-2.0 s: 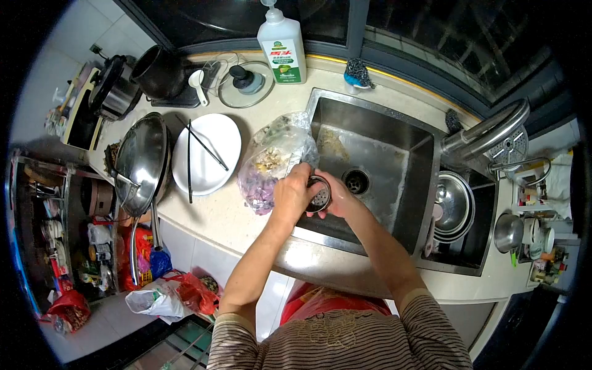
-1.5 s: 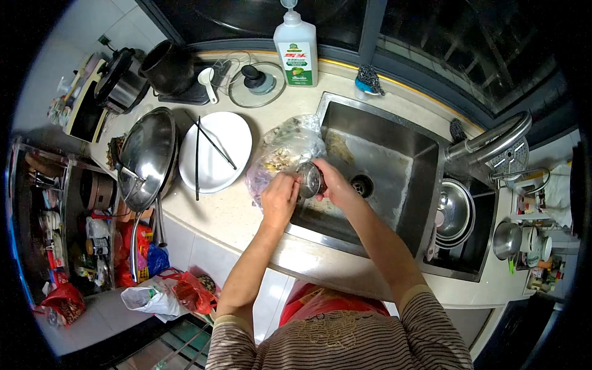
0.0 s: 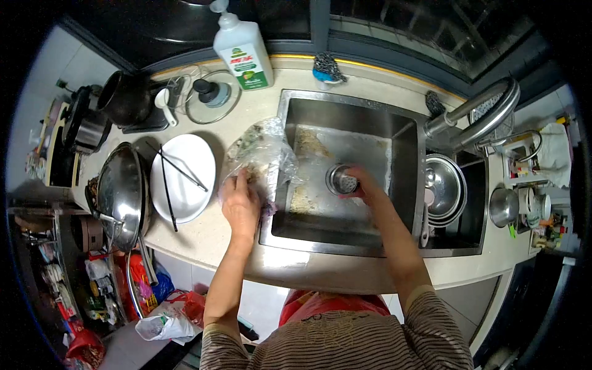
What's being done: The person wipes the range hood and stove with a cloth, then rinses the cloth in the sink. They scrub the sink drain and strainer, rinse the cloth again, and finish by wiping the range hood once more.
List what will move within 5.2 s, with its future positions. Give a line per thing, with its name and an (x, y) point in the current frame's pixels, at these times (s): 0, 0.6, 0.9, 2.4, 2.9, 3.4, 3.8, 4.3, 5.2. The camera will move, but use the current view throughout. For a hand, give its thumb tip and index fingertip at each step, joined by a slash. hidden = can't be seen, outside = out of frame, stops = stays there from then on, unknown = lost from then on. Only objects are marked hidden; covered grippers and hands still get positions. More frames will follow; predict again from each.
purple cleaning cloth: (266, 210) (266, 210) (266, 210) (266, 210) (266, 210) (266, 210) (266, 210) (266, 210) (252, 206)
left hand: (248, 189)/(247, 173) (327, 193)/(327, 183) (376, 186)/(375, 180) unknown
right hand: (349, 167)/(341, 167) (365, 164)/(372, 157) (464, 117)/(465, 113) unknown

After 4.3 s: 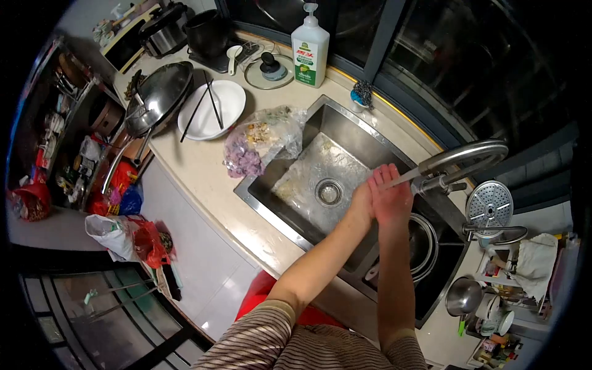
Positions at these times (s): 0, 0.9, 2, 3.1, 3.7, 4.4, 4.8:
clear plastic bag of food scraps: (268, 132) (271, 134) (258, 89) stops
purple cleaning cloth: (243, 160) (247, 160) (289, 194) (351, 191) (330, 140) (321, 191) (367, 176)
left hand: (372, 172)/(379, 169) (231, 147)/(227, 147) (252, 85)/(248, 81) (309, 180)/(311, 174) (328, 138)/(331, 134) (323, 181)/(324, 177) (367, 185)/(372, 178)
right hand: (405, 174)/(389, 162) (241, 184)/(239, 176) (276, 204)/(276, 198) (349, 203)/(354, 199) (329, 148)/(333, 140) (330, 191)/(329, 188) (369, 190)/(372, 185)

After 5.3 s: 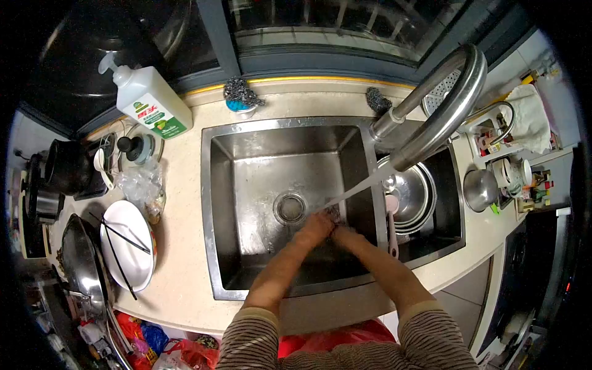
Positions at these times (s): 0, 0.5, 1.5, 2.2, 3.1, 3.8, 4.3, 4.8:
purple cleaning cloth: (331, 216) (289, 237) (303, 269) (243, 163) (289, 252) (326, 182) (248, 140) (337, 150)
left hand: (329, 223)/(328, 220) (289, 249)/(288, 246) (295, 275)/(292, 275) (234, 179)/(237, 165) (309, 263)/(310, 259) (321, 168)/(318, 170) (237, 147)/(237, 140) (336, 157)/(334, 148)
right hand: (335, 236)/(337, 234) (302, 250)/(301, 250) (308, 278)/(306, 274) (220, 170)/(219, 160) (321, 258)/(320, 254) (325, 170)/(326, 171) (238, 140)/(252, 132) (343, 154)/(342, 145)

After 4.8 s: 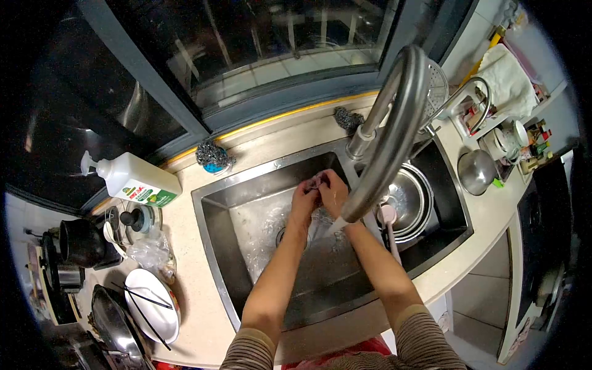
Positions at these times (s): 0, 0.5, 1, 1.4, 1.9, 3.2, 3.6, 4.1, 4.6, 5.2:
purple cleaning cloth: (317, 182) (315, 214) (313, 247) (307, 268) (306, 271) (262, 327) (341, 315) (376, 224) (395, 135) (410, 139)
left hand: (318, 188)/(315, 179) (339, 189)/(338, 183) (295, 234)/(305, 238) (298, 249)/(305, 247) (305, 264)/(293, 247) (269, 342)/(267, 336) (333, 332)/(338, 322) (362, 254)/(364, 246) (392, 160)/(393, 144) (408, 158)/(411, 149)
right hand: (324, 185)/(321, 177) (349, 192)/(351, 189) (313, 234)/(307, 235) (297, 261)/(304, 263) (303, 249)/(294, 240) (282, 342)/(266, 333) (352, 331)/(345, 323) (368, 247)/(365, 240) (393, 145)/(389, 134) (412, 154)/(409, 144)

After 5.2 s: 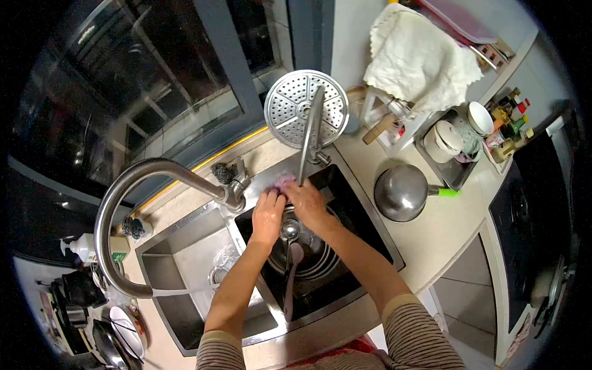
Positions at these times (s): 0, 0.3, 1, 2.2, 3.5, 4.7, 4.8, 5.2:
purple cleaning cloth: (285, 182) (351, 156) hidden (219, 294) (183, 293) (183, 251) (198, 243) (223, 255)
left hand: (283, 205)/(285, 195) (344, 182)/(351, 168) (329, 290)/(332, 283) (207, 290)/(207, 289) (170, 281)/(170, 282) (189, 259)/(191, 249) (202, 255)/(203, 243) (224, 270)/(224, 259)
right hand: (292, 198)/(287, 187) (355, 172)/(355, 160) (343, 285)/(343, 276) (226, 297)/(223, 295) (179, 287)/(178, 282) (188, 265)/(187, 253) (206, 256)/(204, 246) (225, 269)/(224, 263)

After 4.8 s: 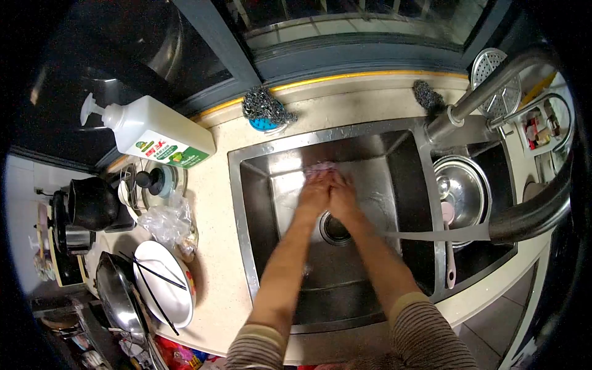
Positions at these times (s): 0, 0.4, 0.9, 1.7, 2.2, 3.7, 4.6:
purple cleaning cloth: (321, 170) (360, 193) (398, 124) (336, 114) (298, 190) (311, 177) (370, 237)
left hand: (324, 188)/(330, 171) (357, 214)/(364, 199) (371, 136)/(378, 118) (285, 118)/(256, 109) (281, 126)/(258, 116) (332, 186)/(332, 174) (382, 234)/(373, 231)
right hand: (326, 190)/(327, 176) (353, 212)/(353, 204) (387, 124)/(377, 114) (334, 113)/(341, 100) (318, 179)/(315, 171) (338, 183)/(334, 168) (376, 223)/(367, 228)

